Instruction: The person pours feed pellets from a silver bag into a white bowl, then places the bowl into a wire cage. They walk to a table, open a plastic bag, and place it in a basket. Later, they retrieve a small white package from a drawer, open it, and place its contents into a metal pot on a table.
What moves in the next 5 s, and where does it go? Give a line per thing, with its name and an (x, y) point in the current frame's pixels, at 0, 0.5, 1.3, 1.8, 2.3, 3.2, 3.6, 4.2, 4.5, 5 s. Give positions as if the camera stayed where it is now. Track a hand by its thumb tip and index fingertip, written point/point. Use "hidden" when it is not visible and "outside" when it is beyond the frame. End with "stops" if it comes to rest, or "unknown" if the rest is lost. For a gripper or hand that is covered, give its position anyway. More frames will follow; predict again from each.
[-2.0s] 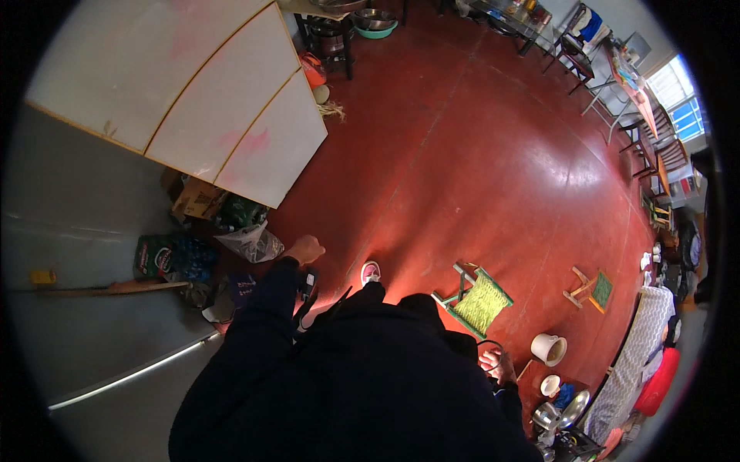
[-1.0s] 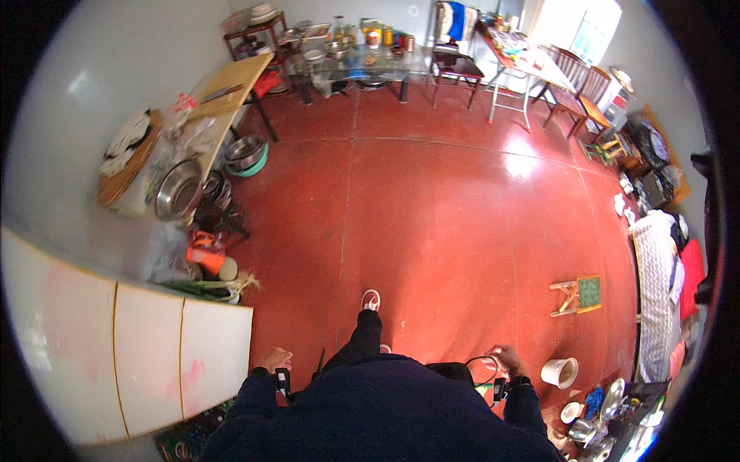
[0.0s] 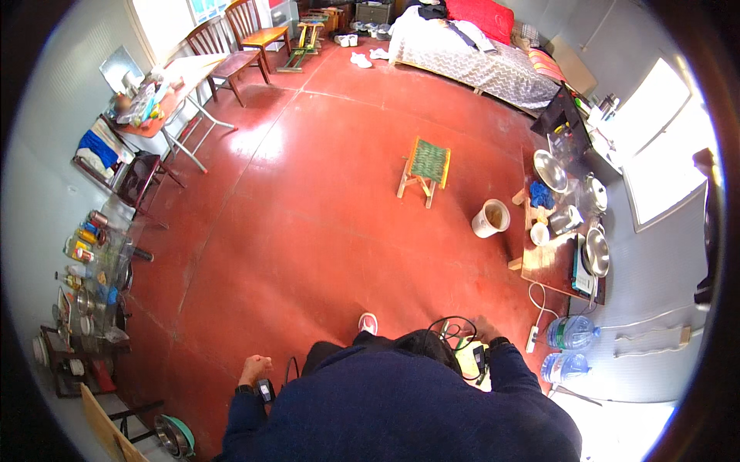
left hand: (270, 358)/(270, 362) (260, 299)/(256, 298) (294, 156)/(293, 158) (344, 81)/(343, 81) (392, 66)/(390, 69) (485, 59)/(484, 61) (517, 72)/(517, 74) (564, 103)/(568, 105) (571, 111)/(576, 113) (571, 111)/(577, 113)
right hand: (461, 327)/(463, 328) (449, 261)/(450, 266) (454, 159)/(451, 162) (459, 123)/(458, 127) (479, 129)/(479, 128) (529, 102)/(527, 105) (550, 115)/(549, 118) (565, 119)/(564, 121) (564, 122)/(562, 128) (563, 127)/(563, 127)

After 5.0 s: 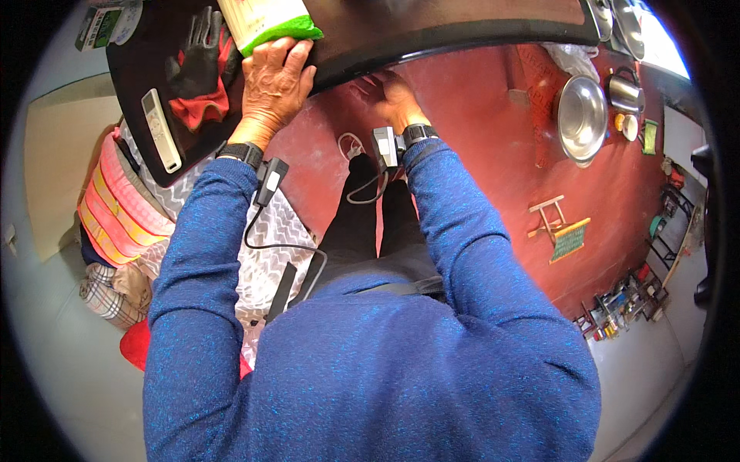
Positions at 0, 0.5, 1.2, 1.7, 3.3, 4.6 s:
wooden drawer with dark front: hidden (385, 70) (378, 85) (395, 123) (378, 130) (378, 130)
smiley-face plastic bag: hidden hidden (376, 87) (376, 87) (378, 178) (370, 194)
bundle of white plastic bags: hidden hidden (351, 84) (351, 84) (372, 143) (383, 117)
left hand: (310, 70)/(311, 41) (297, 67)/(300, 39) (293, 69)/(299, 40) (300, 67)/(304, 40) (344, 194)/(354, 189) (355, 130)/(375, 124)
right hand: (376, 68)/(361, 63) (372, 63)/(360, 59) (367, 104)/(361, 114) (387, 159)/(382, 158) (401, 154)/(399, 156) (403, 150)/(393, 146)

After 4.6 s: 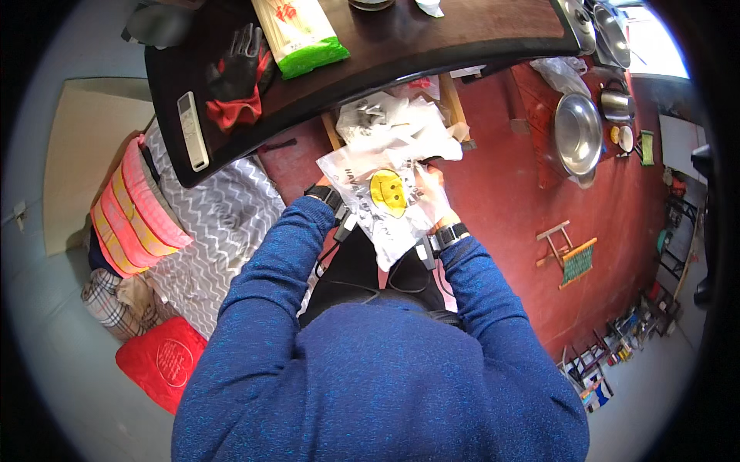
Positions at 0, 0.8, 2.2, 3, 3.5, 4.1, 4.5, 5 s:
smiley-face plastic bag: (385, 194) (392, 171) (347, 129) (323, 140) (451, 142) (603, 176) (594, 155) (614, 108)
left hand: (372, 139)/(389, 135) (396, 216)/(394, 206) (315, 139)/(319, 116) (290, 132)/(297, 115) (402, 102)/(407, 87) (547, 114)/(544, 110) (538, 79)/(536, 78) (562, 83)/(573, 57)
right hand: (413, 165)/(404, 163) (387, 169)/(396, 150) (413, 151)/(407, 160) (398, 118)/(399, 110) (479, 128)/(473, 130) (629, 200)/(624, 189) (587, 172)/(582, 164) (595, 120)/(585, 115)

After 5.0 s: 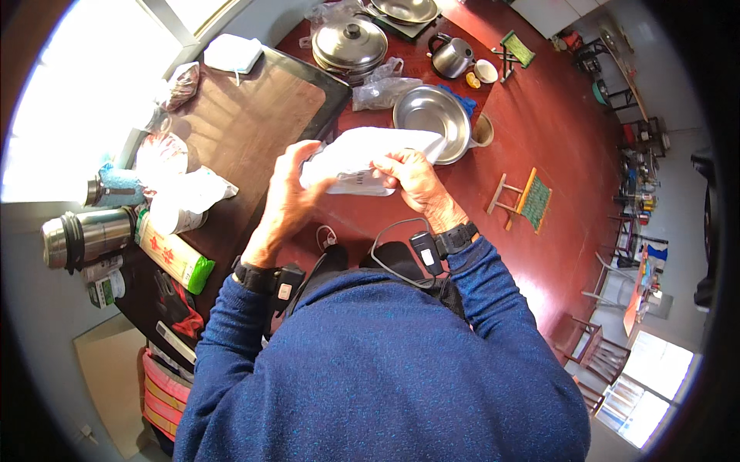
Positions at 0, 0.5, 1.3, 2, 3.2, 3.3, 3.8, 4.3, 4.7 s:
smiley-face plastic bag: (361, 159) (411, 137) (456, 94) (417, 55) (287, 87) (283, 85) (308, 44) (316, 66) (316, 62)
steel pot lid with black knob: (349, 42) (349, 42) (349, 42) (349, 42) (347, 43) (345, 36) (432, 87) (436, 136) (432, 139)
white steamed bun: hidden hidden hidden hidden hidden hidden (345, 35) (335, 62) (333, 60)
left hand: (323, 175)/(314, 145) (391, 149)/(390, 141) (441, 85)/(440, 87) (379, 43)/(395, 44) (271, 84)/(277, 93) (267, 82)/(274, 91) (324, 49)/(318, 50) (341, 69)/(335, 71) (338, 67)/(331, 66)
right hand: (378, 161)/(370, 163) (416, 133)/(415, 137) (450, 86)/(447, 91) (459, 34)/(455, 36) (344, 46)/(345, 35) (345, 38)/(347, 27) (440, 93)/(446, 87) (440, 145)/(448, 138) (437, 148)/(443, 141)

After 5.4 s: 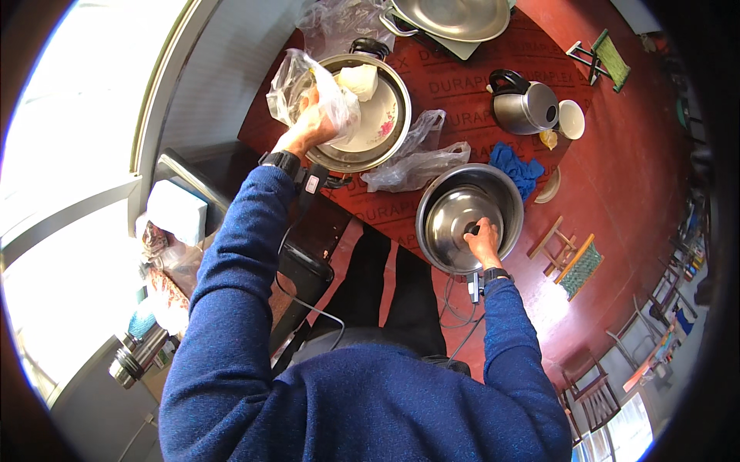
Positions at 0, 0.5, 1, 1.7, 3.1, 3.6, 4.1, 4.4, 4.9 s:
smiley-face plastic bag: (312, 98) (324, 102) (331, 106) (351, 109) (345, 106) (329, 116) (352, 101) (357, 103) (365, 117)
steel pot lid with black knob: (465, 225) (464, 224) (465, 223) (467, 223) (470, 223) (469, 224) (445, 230) stops
white steamed bun: (331, 112) (331, 116) (334, 120) (345, 120) (345, 118) (334, 126) (356, 117) (352, 120) (361, 125)
left hand: (337, 118)/(336, 100) (347, 129)/(339, 90) (346, 128)/(347, 98) (361, 120)/(390, 94) (345, 123)/(359, 95) (337, 128)/(337, 105) (362, 102)/(354, 80) (378, 119)/(367, 92) (363, 102)/(345, 88)
right hand: (468, 236)/(480, 223) (467, 233)/(478, 220) (467, 232)/(478, 219) (469, 234)/(480, 219) (474, 241)/(485, 224) (472, 240)/(483, 225) (456, 212)/(450, 202) (381, 139)/(375, 122) (385, 101)/(389, 95)

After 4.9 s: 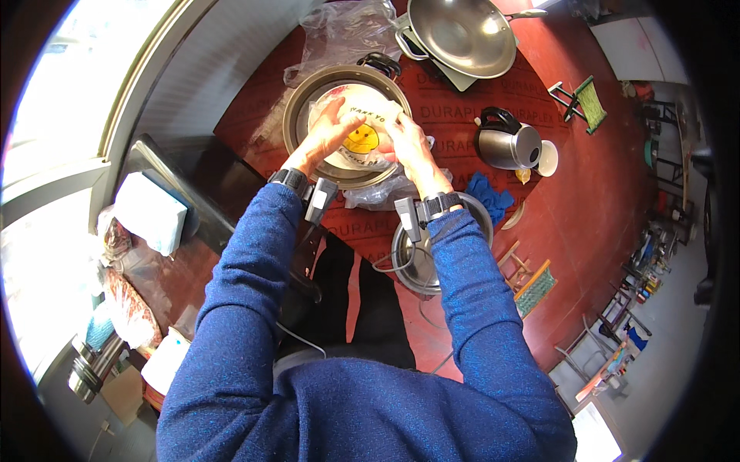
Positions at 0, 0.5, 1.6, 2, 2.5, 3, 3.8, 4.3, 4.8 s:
smiley-face plastic bag: (361, 133) (358, 134) (351, 132) (357, 143) (358, 132) (354, 133) (352, 137) (371, 167) (375, 163)
white steamed bun: (358, 141) (357, 143) (357, 142) (357, 156) (352, 143) (351, 142) (351, 147) (365, 154) (364, 152)
white steamed bun: (341, 108) (341, 108) (341, 108) (341, 108) (341, 108) (341, 108) (347, 102) (350, 98) (374, 86)
left hand: (364, 118)/(343, 98) (365, 103)/(363, 93) (310, 115)/(318, 111) (362, 150)/(336, 122) (341, 159)/(328, 128) (302, 121)/(310, 117) (284, 127)/(293, 131) (361, 109)/(356, 77) (375, 100)/(367, 58)
right hand: (386, 121)/(388, 115) (389, 116)/(395, 104) (398, 145)/(395, 145) (388, 156)/(400, 143) (411, 137)/(407, 139) (425, 154)/(423, 159) (426, 160)/(426, 162) (416, 177)/(412, 179) (413, 173)/(409, 176)

